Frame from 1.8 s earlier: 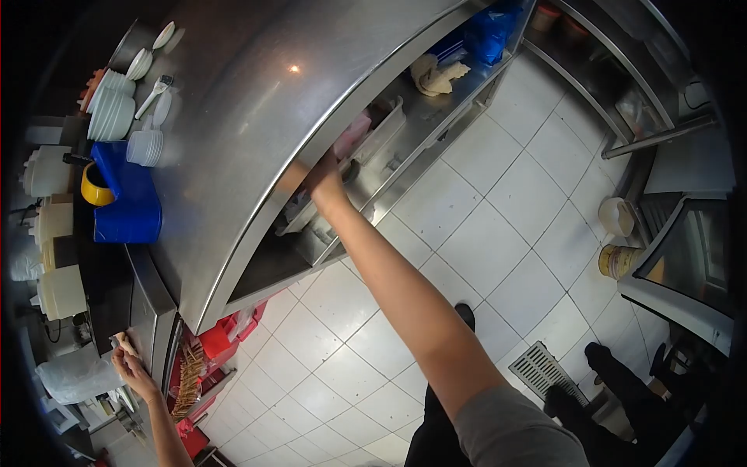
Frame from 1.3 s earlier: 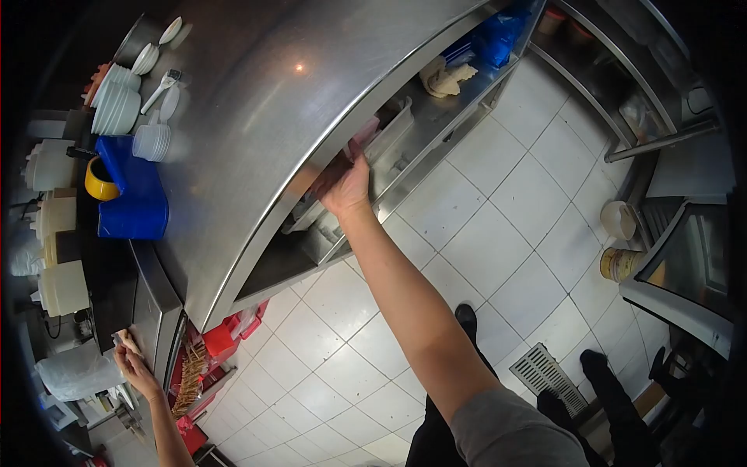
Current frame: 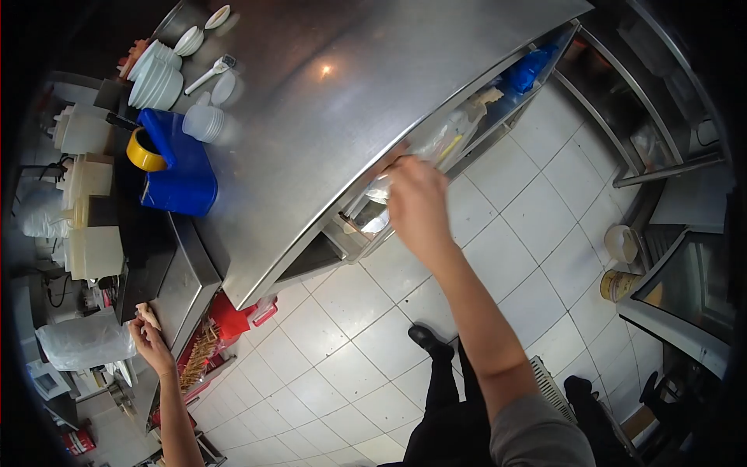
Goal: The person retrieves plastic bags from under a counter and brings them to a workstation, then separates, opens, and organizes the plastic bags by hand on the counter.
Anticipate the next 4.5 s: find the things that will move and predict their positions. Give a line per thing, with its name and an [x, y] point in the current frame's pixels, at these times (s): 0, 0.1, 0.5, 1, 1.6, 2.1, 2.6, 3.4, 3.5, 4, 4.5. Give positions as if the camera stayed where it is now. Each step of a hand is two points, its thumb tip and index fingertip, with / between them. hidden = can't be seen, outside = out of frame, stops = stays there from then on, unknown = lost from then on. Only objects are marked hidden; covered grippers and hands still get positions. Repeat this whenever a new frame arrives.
stack of clear plastic bags with blue print: hidden hidden hidden hidden [397, 254] [406, 338] [251, 363] [132, 361] [121, 376] [119, 375] [110, 381]
peach cleaning cloth: [147, 314] [147, 314] [147, 314] [147, 314] [147, 314] [147, 314] [147, 314] [147, 314] [125, 298] [132, 344] [78, 427]
left hand: [144, 321]/[145, 319] [146, 320]/[146, 318] [145, 319]/[147, 322] [145, 320]/[147, 320] [338, 281]/[373, 269] [370, 366]/[371, 349] unknown
right hand: [399, 191]/[390, 164] [378, 194]/[364, 171] [339, 171]/[340, 142] [358, 153]/[355, 124] [412, 284]/[398, 281] [441, 216]/[440, 191] unknown

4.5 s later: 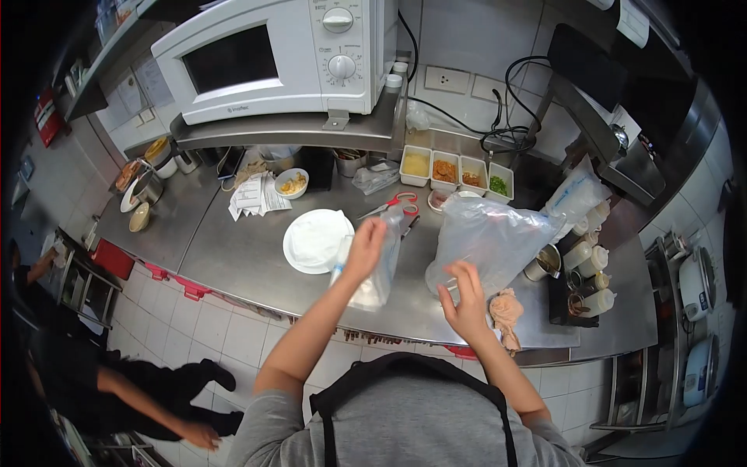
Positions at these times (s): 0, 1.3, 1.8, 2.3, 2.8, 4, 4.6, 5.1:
stack of clear plastic bags with blue print: [369, 266] [362, 280] [362, 285] [361, 299] [361, 299] [361, 299] [361, 299] [368, 275]
clear plastic bag with blue print: hidden [444, 160] [366, 238] [424, 213] [382, 195] [506, 271] [484, 247] [491, 233]
left hand: [385, 228]/[388, 232] [321, 237]/[303, 236] [317, 185]/[388, 200] [279, 186]/[392, 198] [299, 155]/[357, 152] [464, 190]/[475, 226] [432, 255]/[433, 255] [356, 310]/[356, 297]
right hand: [445, 288]/[450, 269] [521, 124]/[522, 124] [340, 352]/[324, 336] [455, 163]/[425, 153] [442, 188]/[450, 179] [559, 283]/[536, 272] [496, 267]/[499, 259] [499, 305]/[505, 303]

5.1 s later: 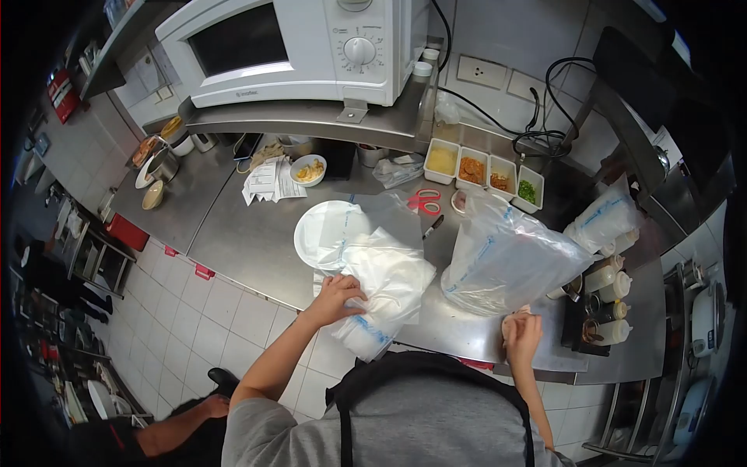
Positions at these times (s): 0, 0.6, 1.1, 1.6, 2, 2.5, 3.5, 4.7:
stack of clear plastic bags with blue print: [376, 286] [383, 281] [383, 281] [383, 281] [383, 281] [383, 281] [378, 278] [349, 273]
clear plastic bag with blue print: hidden [375, 273] [431, 279] [499, 311] [505, 296] [506, 263] [590, 280] [590, 280]
clear plastic bag with blue print: hidden hidden hidden hidden hidden hidden [366, 224] [382, 209]
left hand: [363, 314]/[364, 301] [355, 274]/[382, 252] [383, 251]/[386, 247] [479, 271]/[467, 302] [480, 214]/[485, 217] [443, 265]/[445, 256] [350, 219]/[353, 204] [332, 203]/[338, 199]
right hand: [512, 324]/[519, 323] [416, 285]/[420, 286] [479, 277]/[473, 282] [555, 287]/[544, 296] [565, 259]/[565, 256] [520, 305]/[523, 302] [410, 228]/[440, 191] [440, 209]/[441, 190]

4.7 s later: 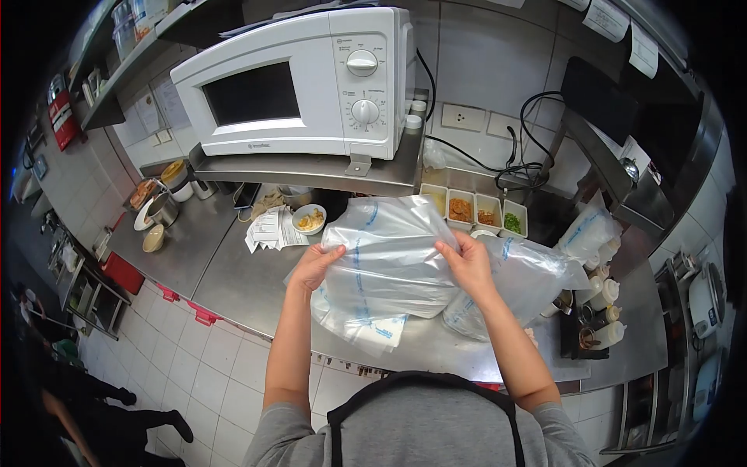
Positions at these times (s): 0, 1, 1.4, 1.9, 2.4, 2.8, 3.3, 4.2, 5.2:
stack of clear plastic bags with blue print: [362, 309] [370, 315] [367, 311] [380, 295] stops
clear plastic bag with blue print: [388, 251] [417, 258] [449, 249] [455, 274] [466, 313] [482, 352] [514, 350] [493, 290] [534, 265]
left hand: [342, 248]/[345, 245] [357, 245]/[362, 245] [337, 265]/[322, 263] [390, 238]/[400, 230] [447, 294]/[429, 300] [478, 364]/[454, 363] [507, 345]/[487, 362] [442, 302]/[443, 299] [358, 288]/[351, 275]
right hand: [439, 246]/[438, 230] [479, 249]/[468, 238] [533, 249]/[519, 230] [532, 274]/[519, 246] [488, 300]/[493, 267] [506, 321]/[501, 319] [551, 315]/[542, 327] [509, 310]/[510, 303] [390, 273]/[407, 234]

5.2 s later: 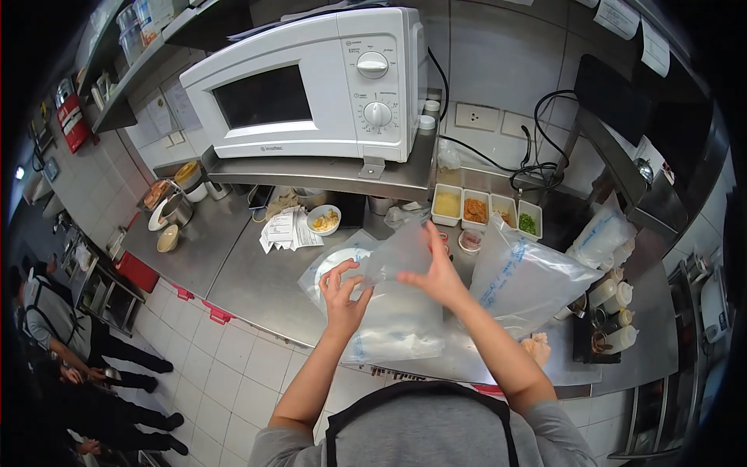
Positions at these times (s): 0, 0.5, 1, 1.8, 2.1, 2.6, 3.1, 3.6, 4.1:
clear plastic bag with blue print: [394, 263] [445, 309] [629, 330] [699, 292] [563, 286] [539, 274] stops
clear plastic bag with blue print: hidden hidden hidden hidden hidden hidden hidden [391, 297] [388, 282]
left hand: [372, 290]/[365, 278] [381, 270]/[387, 266] [475, 307]/[465, 337] [503, 298]/[505, 305] [470, 274]/[473, 282] [451, 313]/[452, 301] [401, 334]/[396, 313] [355, 273]/[358, 277] [360, 271]/[361, 278]
right hand: [403, 276]/[421, 236] [459, 268]/[457, 272] [545, 297]/[532, 320] [618, 284]/[609, 302] [547, 288]/[547, 292] [535, 335]/[542, 328] [465, 346]/[468, 336] [421, 278]/[426, 274] [426, 269]/[433, 268]

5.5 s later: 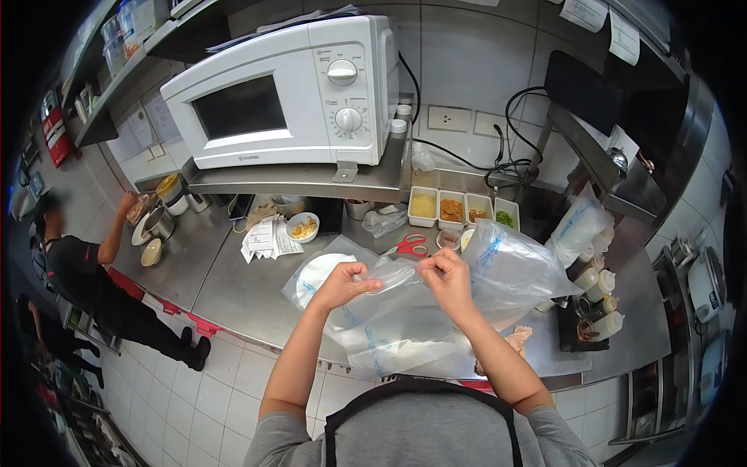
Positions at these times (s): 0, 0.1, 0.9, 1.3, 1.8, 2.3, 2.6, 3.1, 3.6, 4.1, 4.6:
stack of clear plastic bags with blue print: [373, 333] [367, 332] [345, 314] [355, 299] stops
clear plastic bag with blue print: [403, 309] [400, 305] [420, 304] [451, 331] [446, 318] [451, 320] [453, 327] [464, 350] [519, 311] [490, 288] [500, 269]
peach cleaning cloth: [514, 343] [514, 343] [514, 343] [514, 343] [514, 343] [514, 343] [514, 343] [514, 343] [514, 343] [514, 343] [493, 349]
left hand: [380, 286]/[372, 288] [380, 282]/[373, 284] [326, 266]/[318, 276] [365, 254]/[357, 240] [436, 293]/[430, 289] [438, 289]/[431, 284] [437, 302]/[429, 299] [463, 352]/[447, 362] [476, 234]/[472, 257] [448, 295]/[446, 295] [475, 349]/[478, 339]
right hand: [424, 269]/[422, 264] [426, 272]/[421, 265] [485, 279]/[472, 270] [525, 293]/[517, 278] [502, 281]/[496, 265] [490, 286]/[491, 273] [488, 295]/[494, 299] [496, 288]/[492, 305] [568, 291]/[565, 290] [502, 307]/[505, 302] [494, 352]/[498, 343]

